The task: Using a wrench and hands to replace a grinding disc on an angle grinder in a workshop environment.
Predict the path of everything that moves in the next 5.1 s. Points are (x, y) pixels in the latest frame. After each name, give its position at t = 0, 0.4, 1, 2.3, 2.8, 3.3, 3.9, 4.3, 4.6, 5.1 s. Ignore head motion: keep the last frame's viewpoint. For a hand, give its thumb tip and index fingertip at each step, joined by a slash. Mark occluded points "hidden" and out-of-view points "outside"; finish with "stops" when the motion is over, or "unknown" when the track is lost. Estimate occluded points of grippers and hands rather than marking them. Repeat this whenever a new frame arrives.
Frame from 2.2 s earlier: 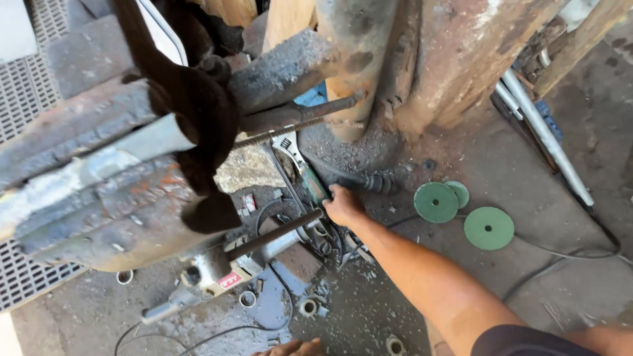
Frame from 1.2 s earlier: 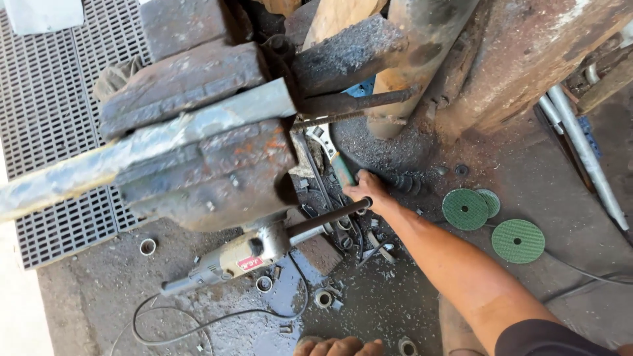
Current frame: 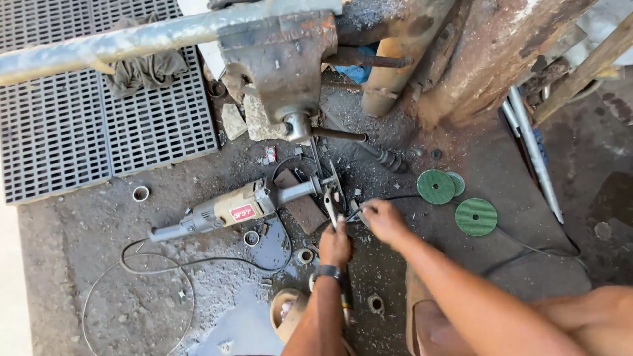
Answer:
adjustable wrench with green handle: (334, 218) (332, 206) (331, 203) (305, 228) (305, 236) (312, 228) stops
beige electric grinder with red label: (240, 207) (240, 207) (240, 207) (220, 200) stops
left hand: (344, 221)/(349, 231) (340, 209)/(345, 223) (330, 208)/(339, 218) (315, 225)/(309, 232) (319, 240)/(309, 250) (322, 234)/(313, 240) (322, 239)/(315, 241) (321, 237)/(316, 241) (326, 232)/(315, 239) (330, 244)/(314, 239)
right hand: (365, 213)/(360, 211) (354, 179)/(350, 175) (344, 183)/(341, 177) (329, 203)/(329, 203) (329, 203)/(329, 203) (331, 208)/(330, 208) stops

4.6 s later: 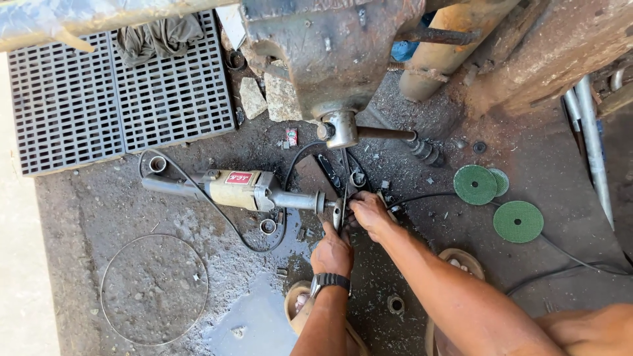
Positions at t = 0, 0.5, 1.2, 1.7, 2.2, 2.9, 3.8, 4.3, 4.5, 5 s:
left hand: (347, 227)/(334, 232) (350, 240)/(333, 232) (344, 233)/(328, 231) (342, 229)/(333, 234) (342, 233)/(331, 236) (343, 231)/(331, 234) (341, 230)/(328, 228) (333, 227)/(324, 225) (336, 223)/(327, 227) (338, 230)/(328, 228)

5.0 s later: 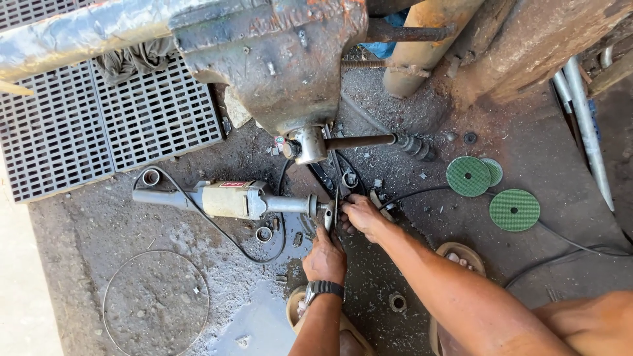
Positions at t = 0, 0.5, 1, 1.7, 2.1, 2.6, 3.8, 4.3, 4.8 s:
adjustable wrench with green handle: (327, 222) (330, 222) (328, 219) (322, 253) (322, 226) (333, 219) (333, 223) (332, 233) (333, 234)
left hand: (333, 234)/(324, 232) (339, 234)/(327, 222) (321, 217)/(327, 224) (325, 234)/(322, 245) (331, 234)/(326, 234) (331, 225)/(330, 218) (327, 225)/(328, 223) (339, 247)/(335, 244) (344, 250)/(332, 234)
right hand: (340, 205)/(338, 210) (341, 204)/(339, 207) (341, 210)/(339, 207) (346, 196)/(344, 198) (346, 200)/(344, 201) (340, 202)/(339, 201) (345, 205)/(343, 209) stops

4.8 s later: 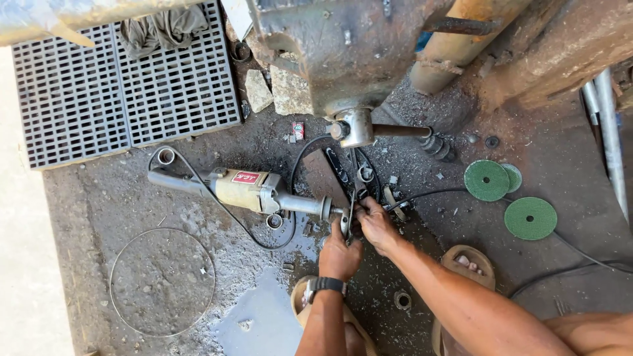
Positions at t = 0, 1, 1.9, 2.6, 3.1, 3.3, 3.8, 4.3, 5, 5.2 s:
adjustable wrench with green handle: (345, 226) (341, 217) (340, 215) (337, 211) (339, 204) (337, 204) (341, 208) (344, 206) hidden hidden
beige electric grinder with red label: (243, 190) (238, 189) (233, 186) (230, 183) (230, 187) (227, 186) (229, 189) (229, 189) (245, 194) (241, 198)
long dark ring spanner: (354, 160) (354, 160) hidden (378, 131) (427, 259) (418, 278) (385, 292) (373, 301) (389, 290) (396, 275)
left hand: (356, 243)/(344, 226) (338, 205)/(342, 220) (335, 203)/(342, 218) (330, 198)/(341, 207) (330, 190)/(340, 200) (329, 188)/(340, 197) (330, 192)/(342, 199) (333, 190)/(346, 199) (352, 196)/(363, 208) (350, 187)/(369, 195)
right hand: (358, 208)/(354, 207) (351, 216)/(349, 214) (359, 166)/(359, 167) (377, 137)/(378, 134) (421, 269)/(418, 250) (413, 297)/(422, 264) (377, 316)/(390, 269) (365, 325)/(384, 274) (381, 324)/(401, 275) (392, 305)/(406, 264)

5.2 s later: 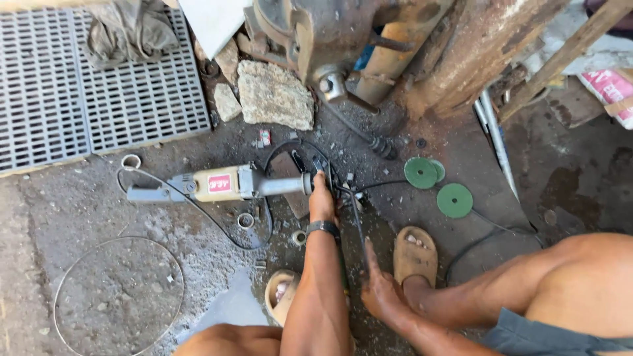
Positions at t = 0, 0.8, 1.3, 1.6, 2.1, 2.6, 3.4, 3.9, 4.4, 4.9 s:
adjustable wrench with green handle: hidden (307, 186) (305, 203) (303, 199) (304, 194) (304, 193) (305, 193) (304, 197) (303, 197) hidden
beige electric grinder with red label: (221, 184) (224, 177) (204, 177) (204, 177) (205, 176) (205, 173) (207, 171) (205, 173) (207, 170) (202, 179)
long dark ring spanner: (362, 242) (361, 246) (345, 257) (347, 249) (348, 251) (369, 204) (387, 186) stops
left hand: (320, 168)/(335, 178) (299, 188)/(315, 201) (293, 189)/(298, 204) (288, 190)/(302, 209) (292, 182)/(306, 207) (291, 182)/(308, 213) (296, 180)/(312, 213) (294, 186)/(310, 216) (294, 181)/(305, 210) (299, 195)/(308, 214)
right hand: (361, 270)/(369, 234) (361, 267)/(364, 239) (346, 276)/(346, 248) (350, 266)/(350, 239) (354, 270)/(350, 243) (370, 226)/(377, 202) (319, 190)/(318, 191) (310, 198)/(308, 194) (312, 197)/(310, 197) (308, 201)/(306, 202)

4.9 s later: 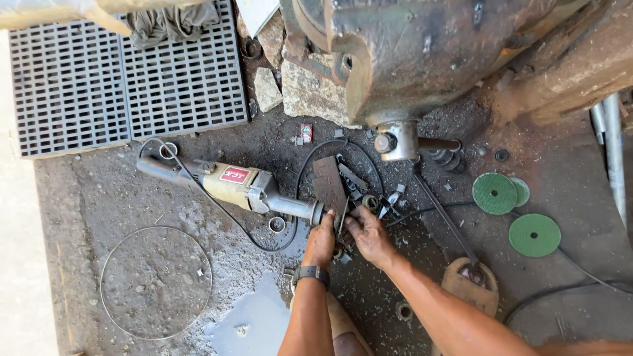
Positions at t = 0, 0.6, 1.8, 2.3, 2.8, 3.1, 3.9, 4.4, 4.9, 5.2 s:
adjustable wrench with green handle: hidden hidden (338, 222) (338, 225) (338, 226) (337, 224) (351, 220) (351, 225) (346, 237) (343, 232)
beige electric grinder with red label: (232, 185) (230, 185) (225, 186) (225, 189) (224, 191) (223, 189) (233, 196) (238, 196) (242, 194) (240, 191)
long dark ring spanner: (444, 216) (439, 208) (383, 308) (357, 318) (351, 333) (340, 334) (379, 296) (372, 304) (368, 309) (367, 310)
left hand: (335, 214)/(343, 231) (332, 210)/(338, 228) (332, 207)/(338, 224) (331, 209)/(338, 223) (330, 210)/(340, 226) (329, 209)/(342, 224) (343, 207)/(358, 219) (339, 216)/(351, 236) (348, 254)/(339, 228) (348, 244)/(333, 243)
right hand: (345, 219)/(342, 219) (422, 221)/(432, 208) (378, 326)/(391, 285) (352, 342)/(358, 303) (339, 339)/(341, 301) (334, 341)/(327, 311) (371, 330)/(389, 286) (363, 343)/(379, 296) (360, 335)/(376, 291) (359, 331)/(371, 285)

